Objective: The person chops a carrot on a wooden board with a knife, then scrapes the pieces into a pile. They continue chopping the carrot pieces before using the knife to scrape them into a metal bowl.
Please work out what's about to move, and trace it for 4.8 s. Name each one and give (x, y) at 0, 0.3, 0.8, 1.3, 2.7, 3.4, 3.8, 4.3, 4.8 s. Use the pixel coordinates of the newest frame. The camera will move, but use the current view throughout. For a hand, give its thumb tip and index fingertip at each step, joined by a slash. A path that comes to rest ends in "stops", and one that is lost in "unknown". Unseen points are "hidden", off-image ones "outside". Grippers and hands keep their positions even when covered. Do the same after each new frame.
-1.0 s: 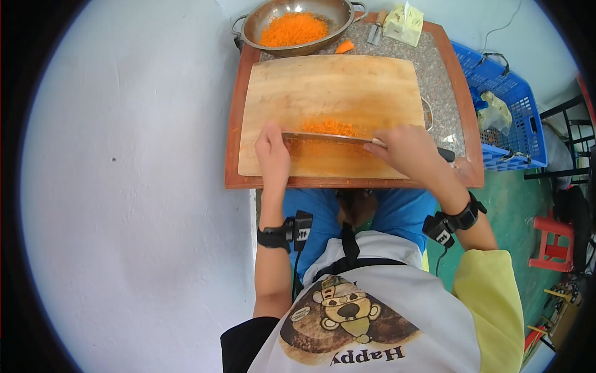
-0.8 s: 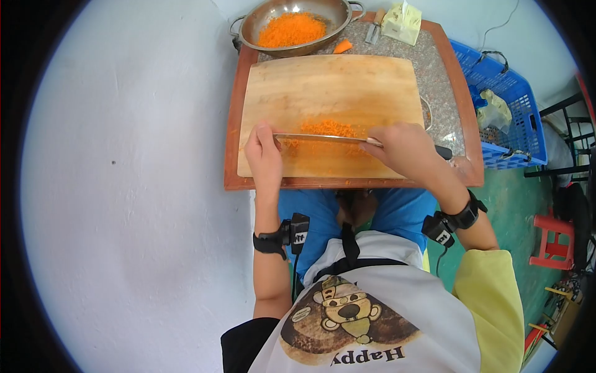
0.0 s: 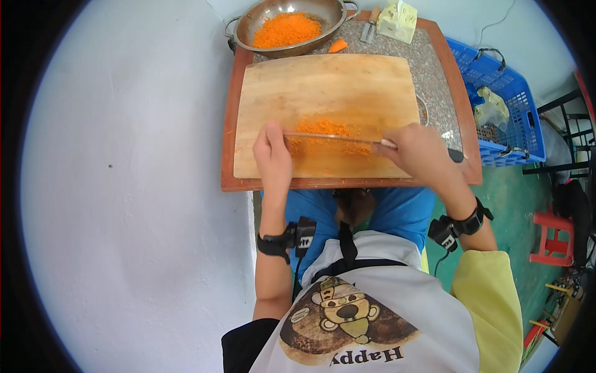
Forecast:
steel cleaver with black handle: (350, 140) (348, 123) (345, 126) (354, 109) (369, 130) (378, 126) (394, 137) (394, 132) (388, 134)
pile of chopped carrot: (323, 132) (323, 132) (323, 132) (323, 132) (316, 133) (297, 139) stops
left hand: (271, 122)/(289, 135) (273, 101)/(288, 115) (269, 107)/(284, 122) (376, 178)/(339, 135) (352, 127)/(312, 104) (290, 155)/(252, 129) (402, 162)/(387, 113) (414, 145)/(392, 103) (388, 139)/(370, 103)
right hand: (378, 148)/(391, 147) (375, 132)/(387, 132) (369, 136)/(382, 135) (376, 142)/(387, 162) (390, 160)/(401, 181) (415, 151)/(423, 150) (432, 141)/(429, 138) (427, 142)/(425, 133) (424, 145)/(425, 131)

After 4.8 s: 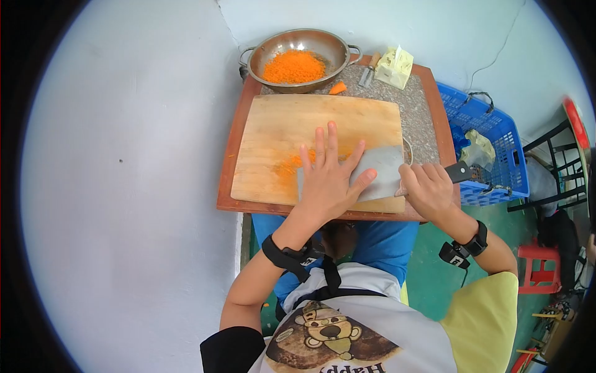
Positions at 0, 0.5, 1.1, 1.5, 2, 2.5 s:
steel cleaver with black handle: (372, 171) (385, 169) (405, 165) (388, 202) (342, 193) (306, 191)
pile of chopped carrot: (292, 166) (292, 166) (318, 170) (314, 170) (304, 169) (288, 166)
right hand: (403, 181)/(404, 169) (421, 174)/(417, 165) (415, 190)/(423, 196) (390, 221)/(390, 229) (342, 211)/(340, 222) (307, 207)/(307, 220)

